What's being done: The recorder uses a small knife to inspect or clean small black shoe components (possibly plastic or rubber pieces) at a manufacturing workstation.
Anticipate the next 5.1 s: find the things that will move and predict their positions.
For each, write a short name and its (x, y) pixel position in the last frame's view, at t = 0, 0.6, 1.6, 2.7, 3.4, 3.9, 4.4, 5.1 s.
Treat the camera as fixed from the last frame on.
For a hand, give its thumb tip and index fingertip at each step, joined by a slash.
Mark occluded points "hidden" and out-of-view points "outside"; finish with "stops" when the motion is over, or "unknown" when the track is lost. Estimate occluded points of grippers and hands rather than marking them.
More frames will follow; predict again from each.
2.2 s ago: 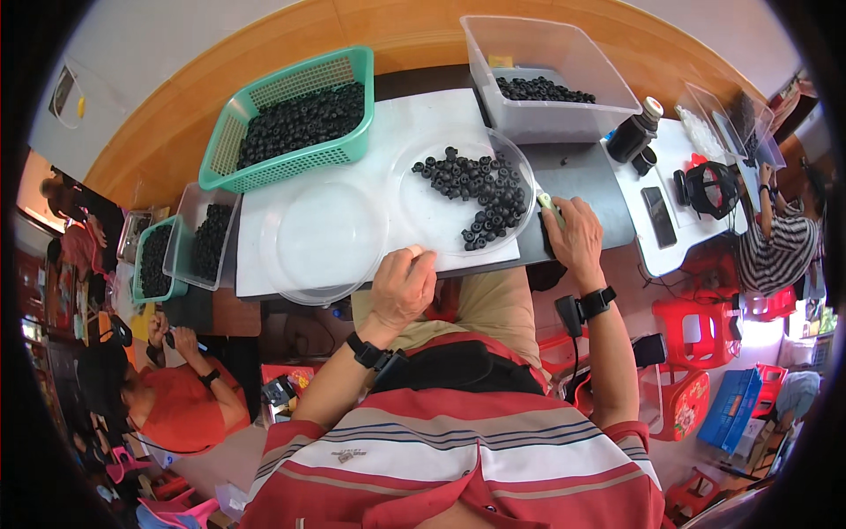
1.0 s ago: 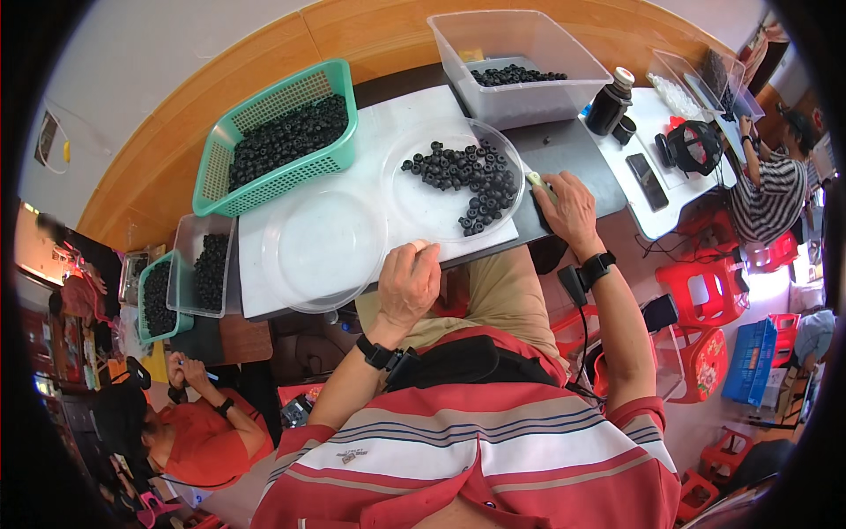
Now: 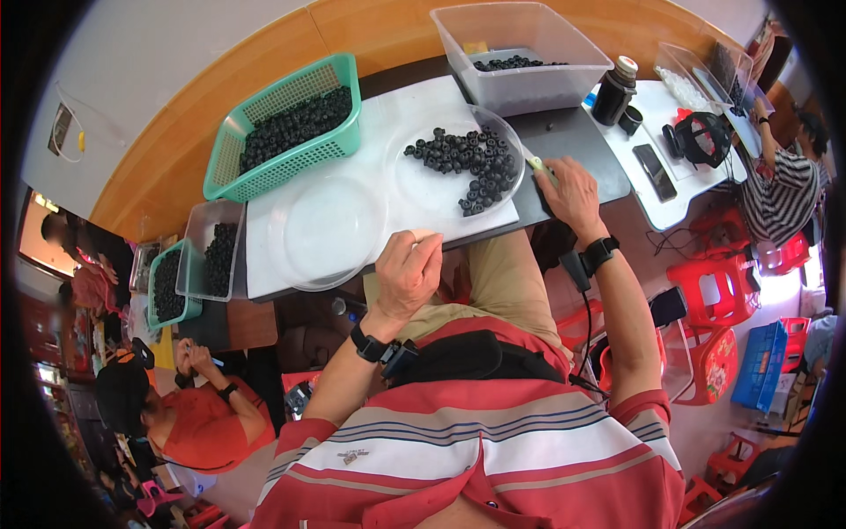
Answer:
small knife with pale green handle: (534, 163) (534, 162) (534, 164) (579, 172) (504, 203) (511, 204) (521, 215) (525, 218)
small round black shoe component: hidden hidden (454, 194) (458, 174) (460, 179) (467, 186) (474, 194) (485, 213)
left hand: (435, 242)/(436, 235) (466, 205)/(460, 192) (457, 204)/(459, 190) (456, 178)/(458, 167) (450, 182)/(455, 173) (455, 196)/(460, 184) (466, 196)/(469, 185) (477, 207)/(483, 201)
right hand: (541, 174)/(548, 167) (539, 174)/(546, 166) (539, 175)/(545, 168) (579, 189)/(582, 181) (508, 214)/(511, 191) (519, 210)/(521, 191) (526, 226)/(527, 202) (527, 228)/(530, 204)

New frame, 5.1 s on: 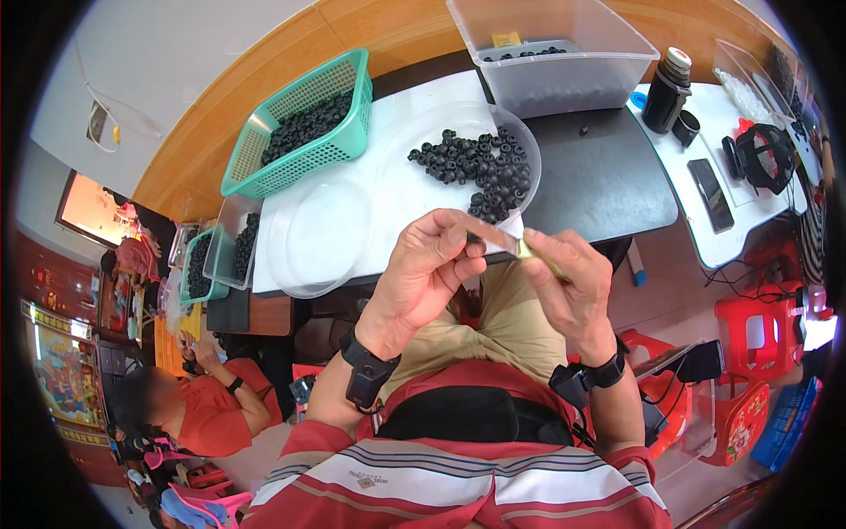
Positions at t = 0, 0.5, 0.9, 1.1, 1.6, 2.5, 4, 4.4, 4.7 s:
small knife with pale green handle: (521, 247) (576, 180) (574, 176) (575, 177) (571, 173) (568, 177) (495, 234) (491, 250) (498, 255)
small round black shoe component: (472, 237) (379, 218) (353, 213) (358, 203) (351, 206) stops
small round black shoe component: hidden hidden hidden hidden (451, 176) hidden (436, 214) (438, 226) (440, 235)
left hand: (453, 231)/(464, 224) (377, 225)/(375, 216) (347, 208)/(343, 199) (353, 202)/(349, 191) (452, 187)/(451, 168) (465, 185)/(463, 177) (422, 215)/(437, 196) (433, 228)/(448, 212) (437, 239)/(452, 222)
right hand: (523, 261)/(528, 231) (575, 193)/(583, 171) (571, 190)/(581, 166) (570, 190)/(581, 166) (569, 189)/(579, 166) (568, 194)/(576, 170) (501, 248)/(504, 222) (494, 266)/(500, 237) (498, 271)/(505, 241)

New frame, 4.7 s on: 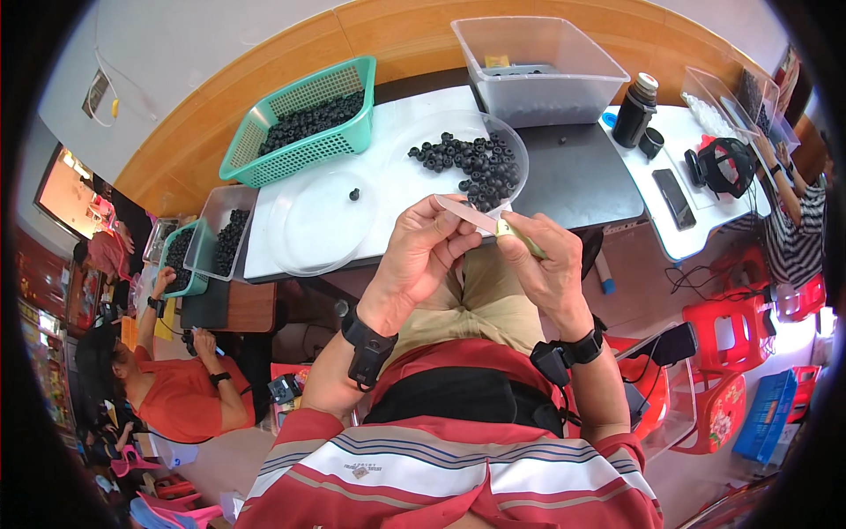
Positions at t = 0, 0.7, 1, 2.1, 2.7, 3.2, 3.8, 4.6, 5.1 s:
small knife with pale green handle: (501, 227) (505, 236) (518, 223) (521, 230) (539, 232) (551, 240) (562, 248) (549, 240) (504, 230)
small round black shoe component: (454, 207) (460, 224) (450, 220) (439, 225) (360, 202) (361, 194) stops
left hand: (450, 212)/(462, 199) (441, 217)/(456, 211) (433, 220)/(447, 210) (423, 228)/(432, 217) (358, 204)/(356, 193) (445, 192)/(444, 178) (462, 194)/(465, 180) (466, 193)/(467, 183) (454, 201)/(462, 186)
right hand: (501, 240)/(506, 216) (506, 248)/(508, 225) (522, 232)/(520, 216) (524, 240)/(523, 223) (543, 241)/(542, 225) (556, 250)/(553, 232) (567, 259)/(562, 243) (554, 249)/(550, 235) (505, 242)/(507, 224)

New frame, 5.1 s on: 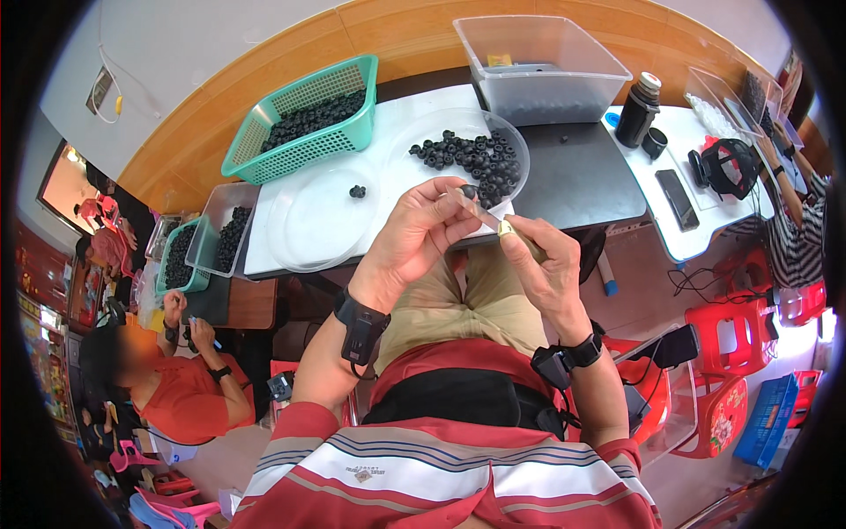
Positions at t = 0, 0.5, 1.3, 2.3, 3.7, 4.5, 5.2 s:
small knife with pale green handle: (504, 227) (500, 234) (520, 230) (542, 220) (558, 232) (532, 211) (494, 203)
small round black shoe component: (468, 192) (463, 199) (456, 212) (361, 194) stops
small round black shoe component: hidden hidden hidden hidden (468, 180) (469, 186) (468, 211)
left hand: (453, 198)/(461, 183) (445, 209)/(459, 192) (438, 214)/(453, 204) (360, 197)/(357, 190) (467, 191)/(470, 179) (462, 191)/(470, 179) (450, 207)/(468, 201)
right hand: (504, 240)/(507, 221) (498, 248)/(506, 223) (524, 240)/(525, 221) (545, 229)/(546, 216) (561, 240)/(558, 226) (531, 225)/(528, 211) (476, 224)/(479, 204)

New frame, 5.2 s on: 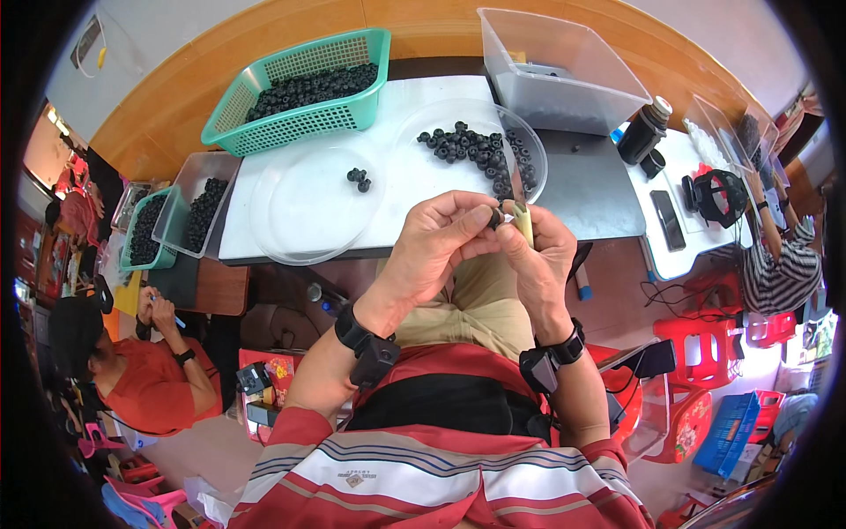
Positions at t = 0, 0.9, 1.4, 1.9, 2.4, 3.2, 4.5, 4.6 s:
small knife with pale green handle: (521, 210) (500, 232) (508, 241) (539, 232) (521, 248) (538, 243) (564, 232) (566, 233)
small round black shoe component: (496, 217) (481, 212) (476, 216) (471, 220) (483, 223) (486, 222) (369, 182) hidden
left hand: (478, 210)/(495, 205) (463, 209)/(473, 200) (466, 216)/(477, 210) (458, 222)/(469, 215) (464, 220)/(476, 215) (469, 221)/(479, 215) (368, 190)/(367, 177) (390, 192)/(389, 179)
right hand: (502, 231)/(502, 209) (498, 248)/(503, 226) (504, 255)/(512, 231) (534, 247)/(538, 227) (516, 263)/(524, 237) (534, 257)/(540, 234) (565, 243)/(563, 231) (565, 244)/(564, 230)

